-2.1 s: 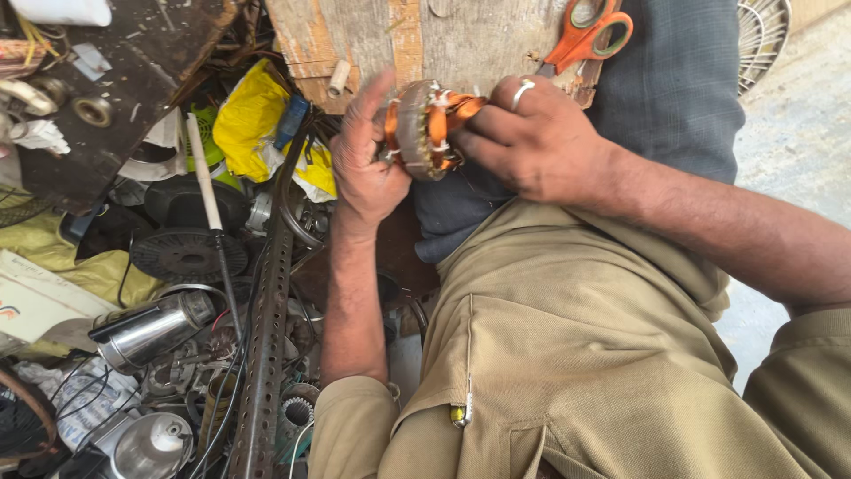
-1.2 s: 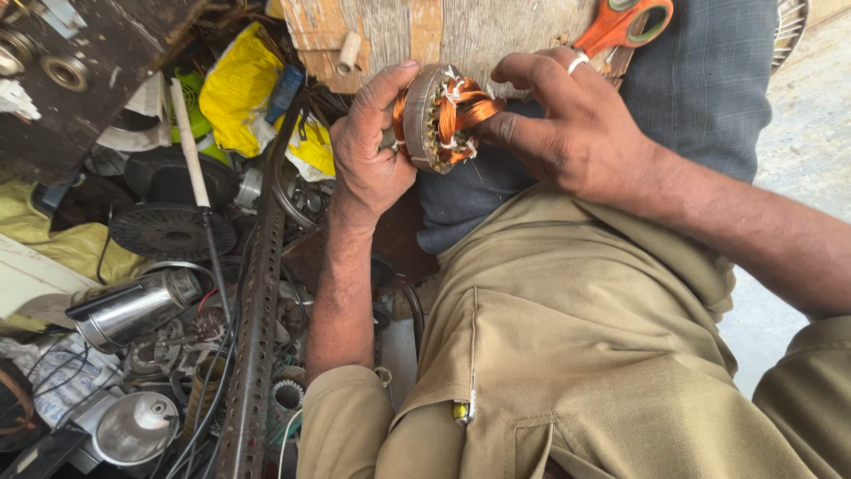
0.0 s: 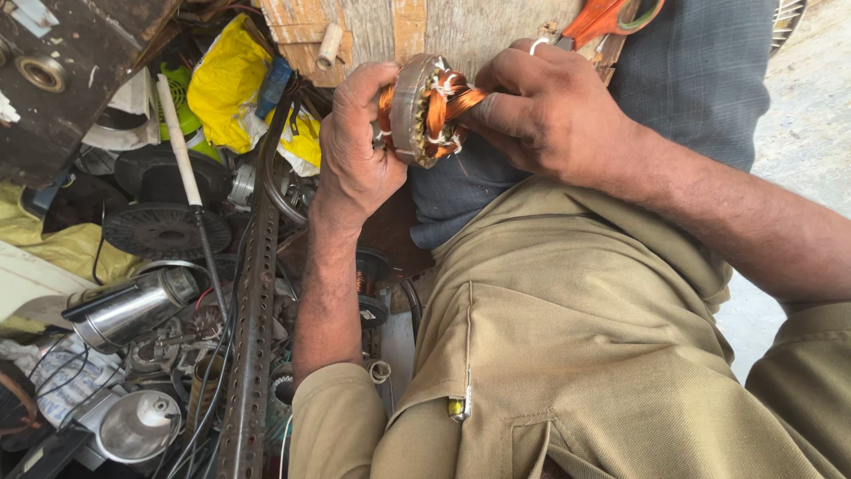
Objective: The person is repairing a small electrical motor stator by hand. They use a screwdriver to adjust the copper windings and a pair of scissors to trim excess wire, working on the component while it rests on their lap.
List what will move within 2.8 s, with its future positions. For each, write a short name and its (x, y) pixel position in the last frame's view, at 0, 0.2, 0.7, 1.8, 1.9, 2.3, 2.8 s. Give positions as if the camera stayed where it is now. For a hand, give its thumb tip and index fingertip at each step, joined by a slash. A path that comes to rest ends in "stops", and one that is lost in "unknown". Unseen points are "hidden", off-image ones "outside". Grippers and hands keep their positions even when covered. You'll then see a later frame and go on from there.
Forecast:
left hand: (425, 122)/(387, 71) (429, 125)/(387, 66) (431, 112)/(400, 60) (419, 109)/(369, 64) (424, 114)/(367, 66) (424, 109)/(364, 59) (422, 117)/(355, 74)
right hand: (470, 134)/(465, 111) (478, 140)/(466, 118) (479, 129)/(469, 108) (477, 123)/(470, 109) (467, 116)/(467, 105) (457, 109)/(459, 93) (472, 126)/(476, 109)

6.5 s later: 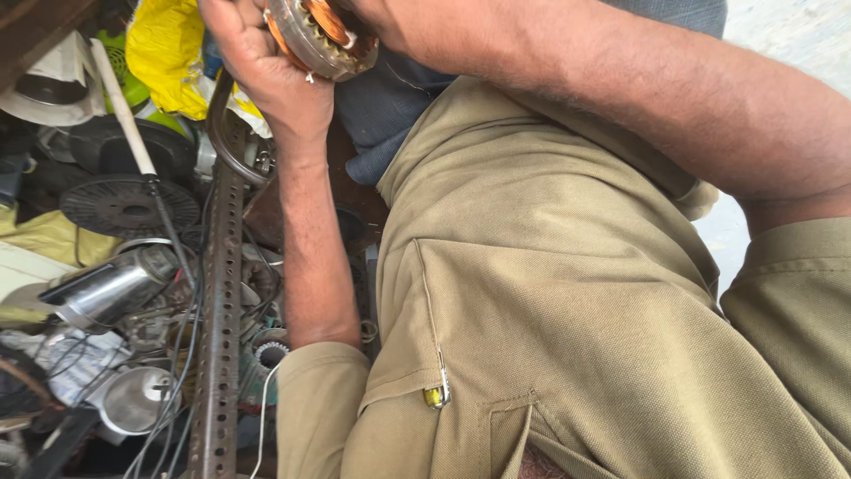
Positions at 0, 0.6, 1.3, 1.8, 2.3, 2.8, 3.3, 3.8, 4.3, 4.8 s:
small motor stator with copper windings: (322, 29) (328, 41) (322, 50) (309, 31) (311, 49) (305, 52) (305, 42) (321, 58) (289, 52) (269, 27)
left hand: (324, 18)/outside (334, 32)/outside (337, 43)/(281, 16) (371, 106)/(333, 61) (378, 103)/(333, 69) (370, 104)/(327, 81) (348, 117)/(305, 78) (359, 102)/(309, 63) (351, 126)/(310, 82) (335, 115)/(297, 66)

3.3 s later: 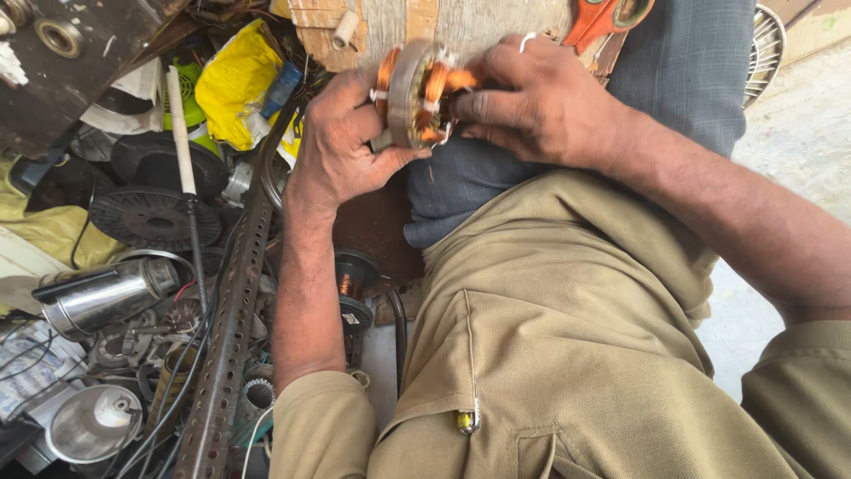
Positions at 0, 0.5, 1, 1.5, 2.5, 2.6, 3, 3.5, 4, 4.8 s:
small motor stator with copper windings: (419, 94) (423, 109) (405, 98) (408, 77) (413, 76) (411, 75) (405, 81) (410, 83) (424, 107) (433, 110)
left hand: (430, 158)/(409, 120) (441, 149)/(414, 110) (434, 166)/(412, 124) (429, 153)/(411, 110) (432, 152)/(418, 109) (433, 153)/(418, 112) (430, 150)/(414, 109) (430, 155)/(412, 116) (445, 164)/(422, 121) (447, 150)/(421, 124)
right hand: (468, 142)/(455, 110) (465, 144)/(459, 123) (450, 147)/(450, 113) (476, 70)/(469, 48) (457, 82)/(440, 54) (447, 71)/(433, 52) (435, 68)/(444, 38) (470, 93)/(462, 63) (464, 142)/(453, 107) (480, 120)/(465, 108)

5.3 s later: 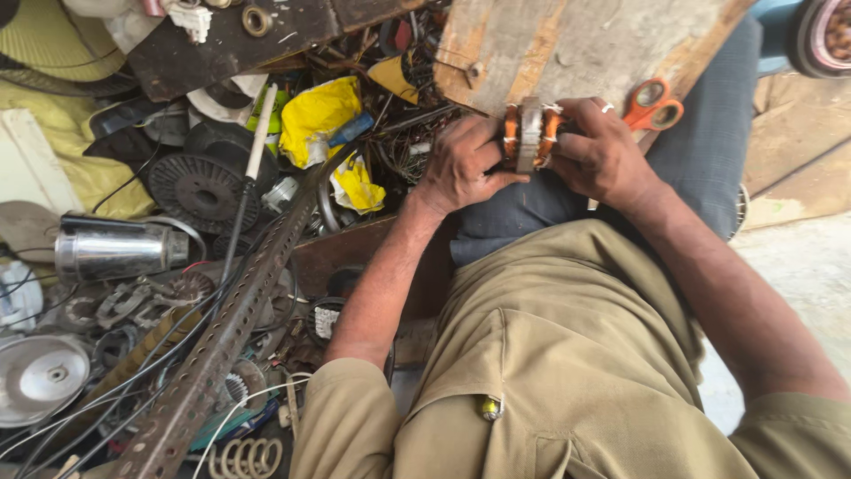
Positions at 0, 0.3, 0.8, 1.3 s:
small motor stator with copper windings: (531, 136) (525, 134) (532, 142) (588, 123)
left hand: (526, 181)/(511, 145) (512, 189)/(501, 145) (526, 185)/(545, 96) (559, 167)/(593, 71)
right hand: (548, 158)/(551, 141) (540, 162)/(542, 138) (539, 171)/(543, 144) (561, 173)/(606, 71)

